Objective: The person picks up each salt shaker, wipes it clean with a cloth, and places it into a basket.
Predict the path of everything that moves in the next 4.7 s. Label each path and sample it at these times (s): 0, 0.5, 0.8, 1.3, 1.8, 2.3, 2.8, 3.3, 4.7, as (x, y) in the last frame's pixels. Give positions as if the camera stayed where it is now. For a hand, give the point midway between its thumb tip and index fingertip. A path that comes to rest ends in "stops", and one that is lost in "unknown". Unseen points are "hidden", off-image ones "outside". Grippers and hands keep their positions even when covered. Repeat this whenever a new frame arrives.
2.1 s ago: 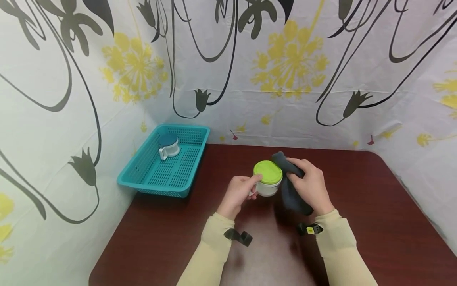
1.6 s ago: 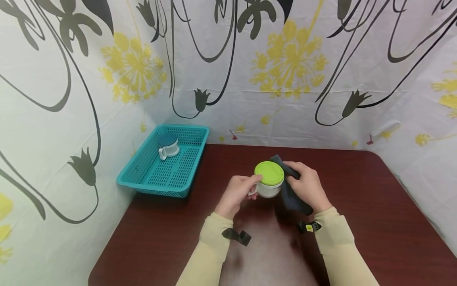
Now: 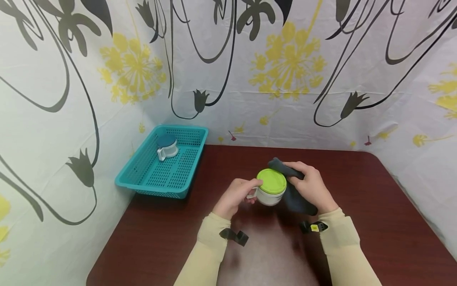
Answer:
white shaker with green lid: (271, 188) (272, 187) (271, 189) (271, 194) (273, 195) (274, 193) (272, 195) (263, 179) (260, 172)
dark gray cloth: (293, 190) (293, 203) (293, 204) (295, 194) (295, 189) (298, 204) (297, 201) (296, 185) (280, 182)
left hand: (260, 189) (260, 187) (261, 188) (261, 190) (261, 188) (264, 185) (263, 189) (256, 177) (257, 176)
right hand: (289, 170) (283, 180) (282, 181) (284, 175) (280, 171) (273, 187) (277, 182) (288, 169) (278, 169)

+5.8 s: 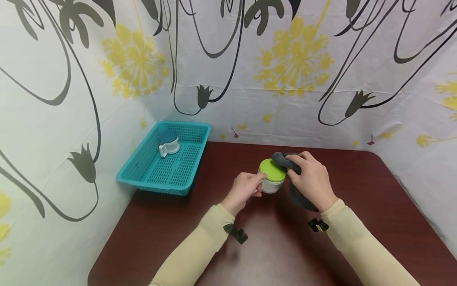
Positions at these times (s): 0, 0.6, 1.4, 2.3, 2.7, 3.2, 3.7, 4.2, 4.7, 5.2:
white shaker with green lid: (271, 176) (269, 179) (274, 186) (273, 190) (275, 194) (277, 191) (278, 191) (275, 194) (274, 197) (277, 194)
dark gray cloth: (293, 182) (285, 185) (291, 186) (285, 193) (283, 194) (288, 190) (290, 188) (282, 192) (279, 194) (290, 188)
left hand: (267, 183) (267, 184) (271, 192) (274, 193) (274, 194) (277, 196) (277, 196) (276, 196) (275, 198) (272, 200)
right hand: (291, 164) (281, 170) (286, 167) (279, 173) (278, 176) (284, 171) (288, 168) (278, 172) (273, 176) (284, 169)

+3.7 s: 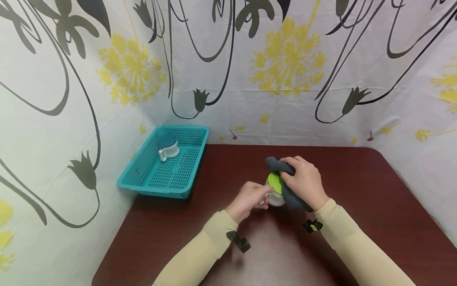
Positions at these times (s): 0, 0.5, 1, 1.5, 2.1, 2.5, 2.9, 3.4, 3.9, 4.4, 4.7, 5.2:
white shaker with green lid: (276, 190) (272, 193) (272, 197) (274, 193) (273, 190) (269, 196) (268, 198) (269, 187) (256, 173) (240, 161) (228, 154) (210, 146)
dark gray cloth: (288, 187) (279, 191) (277, 193) (287, 186) (286, 186) (277, 192) (274, 193) (287, 180) (299, 188) (310, 189) (315, 190) (332, 193)
left hand: (274, 195) (273, 195) (272, 197) (270, 199) (270, 196) (271, 196) (269, 198) (263, 195) (248, 180) (232, 166) (221, 160) (203, 153)
right hand: (285, 167) (274, 172) (270, 175) (281, 168) (281, 167) (269, 173) (267, 174) (283, 166) (294, 171) (304, 172) (310, 172) (326, 174)

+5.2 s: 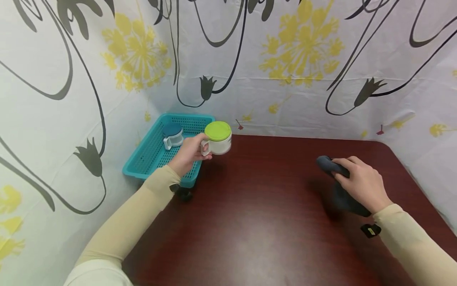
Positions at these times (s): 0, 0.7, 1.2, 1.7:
white shaker with green lid: (218, 137) (189, 132) (189, 135) (188, 142)
dark gray cloth: (342, 188) (360, 198) (357, 205) (351, 207)
left hand: (210, 144) (185, 136) (188, 132) (187, 138)
right hand: (337, 169) (356, 177) (353, 185) (347, 190)

